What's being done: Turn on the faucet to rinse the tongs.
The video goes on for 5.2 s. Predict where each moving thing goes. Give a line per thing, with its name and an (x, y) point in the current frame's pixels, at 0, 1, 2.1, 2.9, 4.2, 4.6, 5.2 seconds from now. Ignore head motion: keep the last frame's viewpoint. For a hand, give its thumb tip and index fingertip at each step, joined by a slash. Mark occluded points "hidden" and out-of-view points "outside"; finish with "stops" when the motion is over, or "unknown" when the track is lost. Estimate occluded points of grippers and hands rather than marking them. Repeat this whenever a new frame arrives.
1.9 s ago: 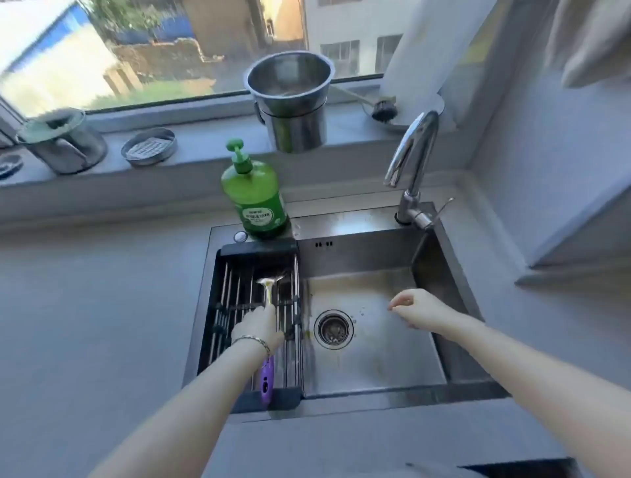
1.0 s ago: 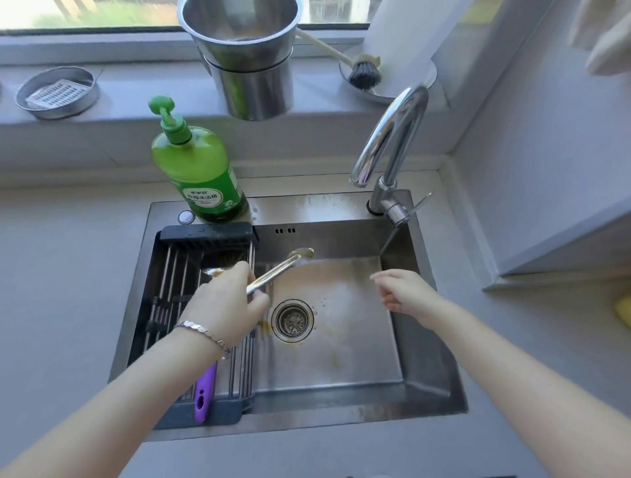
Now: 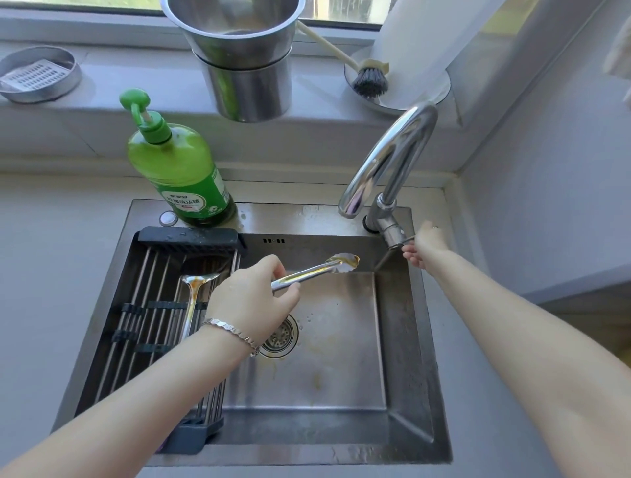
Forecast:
metal tongs: (306, 275) (254, 300) (301, 290) (265, 317) (293, 299) (284, 313) (336, 266)
left hand: (297, 278)/(282, 281) (256, 303)/(238, 312) (284, 317)/(309, 298) (264, 343)/(250, 334) (290, 316)/(280, 332) (283, 326)/(269, 338) (320, 255)/(320, 290)
right hand: (427, 228)/(408, 246) (303, 254)/(294, 260) (342, 245)/(333, 248) (318, 280)/(311, 278) (343, 276)/(346, 267) (314, 256)/(304, 274) (353, 241)/(352, 241)

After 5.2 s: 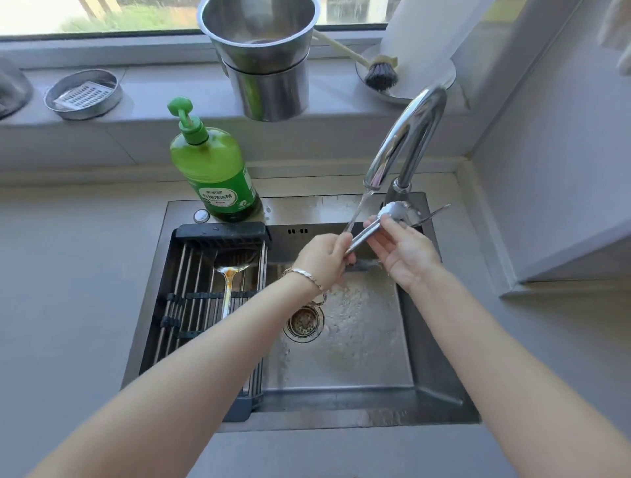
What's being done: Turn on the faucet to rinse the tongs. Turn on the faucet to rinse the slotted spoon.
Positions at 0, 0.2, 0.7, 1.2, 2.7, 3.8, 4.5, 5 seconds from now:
metal tongs: (366, 234) (357, 242) (297, 265) (339, 241) (330, 319) (333, 332) stops
metal spatula spoon with purple handle: (226, 310) (226, 310) (226, 310) (226, 310) (226, 310) (210, 326) (292, 297) (294, 278)
left hand: (347, 231)/(350, 261) (335, 256)/(347, 253) (283, 288)/(282, 289) (320, 265)/(332, 258) (327, 333)/(330, 326) (217, 328)/(213, 334) (303, 294)/(275, 311) (300, 282)/(279, 301)
right hand: (376, 217)/(375, 217) (370, 225)/(370, 221) (320, 263)/(320, 257) (374, 231)/(378, 220) (394, 283)/(390, 273) (372, 318)/(363, 313) (444, 196)/(433, 227) (442, 203)/(429, 221)

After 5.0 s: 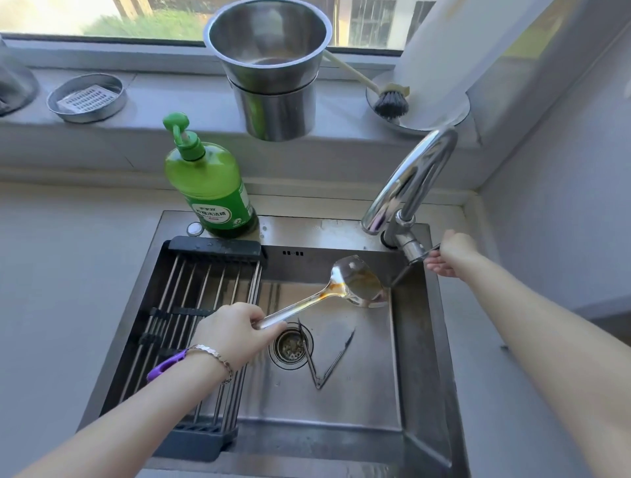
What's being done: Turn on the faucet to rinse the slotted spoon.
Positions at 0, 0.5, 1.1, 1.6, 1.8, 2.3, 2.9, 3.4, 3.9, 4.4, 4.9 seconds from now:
metal spatula spoon with purple handle: (276, 316) (263, 321) (244, 338) (241, 346) (241, 346) (255, 327) (301, 316) (312, 303) (308, 294) (306, 303) (278, 340)
left hand: (285, 317)/(260, 336) (271, 321)/(245, 341) (256, 335)/(231, 354) (255, 345)/(231, 366) (253, 345)/(231, 369) (267, 329)/(249, 357) (309, 317)/(289, 328) (274, 312)/(259, 311) (264, 311)/(252, 311) (266, 313)/(257, 310) (262, 367)/(239, 375)
right hand: (446, 240)/(430, 259) (445, 246)/(423, 263) (309, 287)/(329, 253) (313, 298)/(331, 261) (300, 312)/(315, 266) (369, 270)/(343, 276) (316, 292)/(315, 289) (320, 293)/(333, 288) (313, 292)/(325, 277) (298, 309)/(305, 293) (324, 310)/(316, 306)

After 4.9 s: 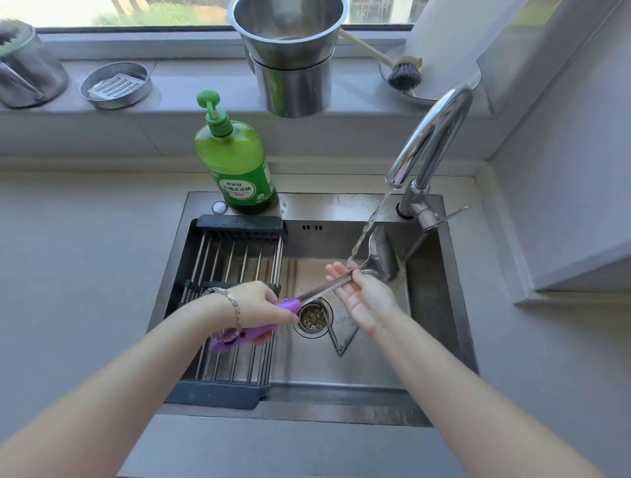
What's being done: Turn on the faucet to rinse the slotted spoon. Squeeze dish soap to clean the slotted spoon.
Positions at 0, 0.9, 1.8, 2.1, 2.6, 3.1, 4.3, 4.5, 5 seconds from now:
metal spatula spoon with purple handle: (310, 296) (267, 293) (323, 280) (359, 256) (299, 298) (290, 308) (202, 265) (205, 265) (219, 263)
left hand: (298, 316)/(277, 325) (264, 298)/(230, 304) (316, 293)/(287, 301) (363, 267)/(329, 275) (292, 297)/(289, 300) (280, 309)/(283, 319) (232, 255)/(209, 264) (233, 254)/(214, 261) (242, 253)/(226, 262)
right hand: (348, 270)/(342, 265) (339, 300)/(346, 251) (418, 241)/(409, 236) (435, 239)/(421, 230) (435, 238)/(445, 226) (434, 220)/(446, 209) (203, 103)/(211, 140) (199, 94)/(198, 119) (202, 103)/(202, 115)

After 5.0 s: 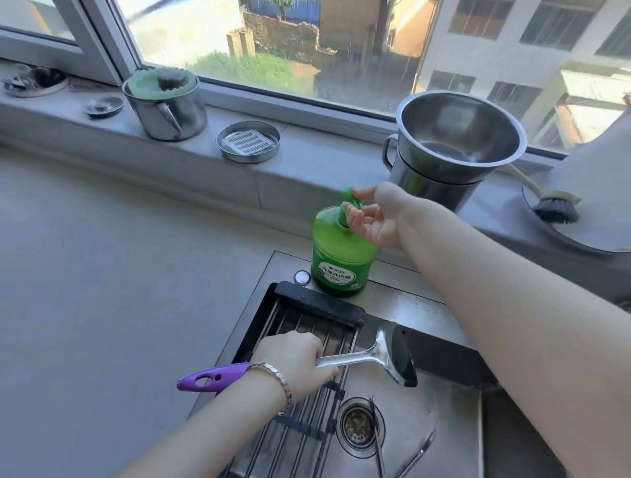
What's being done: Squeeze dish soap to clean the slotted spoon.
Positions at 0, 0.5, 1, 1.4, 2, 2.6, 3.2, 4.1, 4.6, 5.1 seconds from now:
metal spatula spoon with purple handle: (306, 365) (300, 375) (343, 443) outside outside outside outside outside outside outside
left hand: (336, 363)/(313, 365) (337, 373)/(305, 381) (395, 440)/(351, 455) outside outside outside outside outside outside outside
right hand: (344, 194)/(343, 208) (356, 193)/(345, 219) (476, 397)/(450, 380) outside/(476, 395) outside/(504, 407) outside/(485, 417) outside/(473, 453) outside/(508, 436) outside/(433, 466) outside

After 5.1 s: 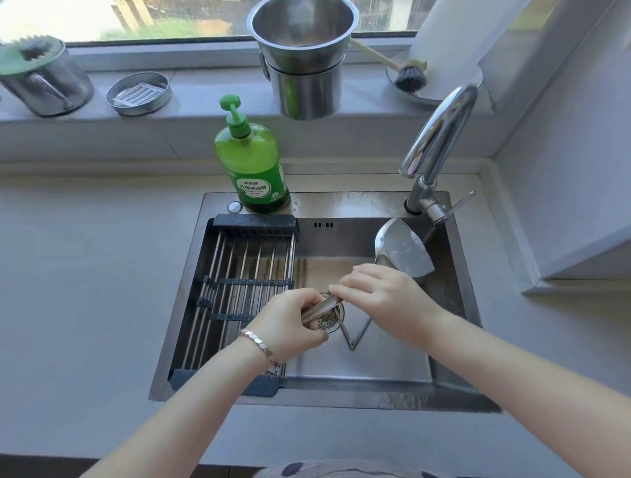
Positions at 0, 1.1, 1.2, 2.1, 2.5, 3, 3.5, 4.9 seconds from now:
metal spatula spoon with purple handle: (318, 310) (334, 296) (338, 295) (341, 305) (345, 303) (340, 306) (338, 302) (276, 244)
left hand: (322, 329)/(328, 321) (314, 320)/(299, 342) (319, 315)/(302, 339) (320, 320)/(305, 342) (325, 317)/(310, 339) (316, 324)/(304, 340) (317, 321)/(303, 342) (284, 247)/(250, 255)
right hand: (359, 288)/(340, 288) (375, 290)/(371, 280) (352, 286)/(345, 288) (389, 255)/(384, 259) (417, 240)/(384, 256) (396, 261)/(371, 268) (332, 296)/(327, 302) (245, 133)/(253, 159)

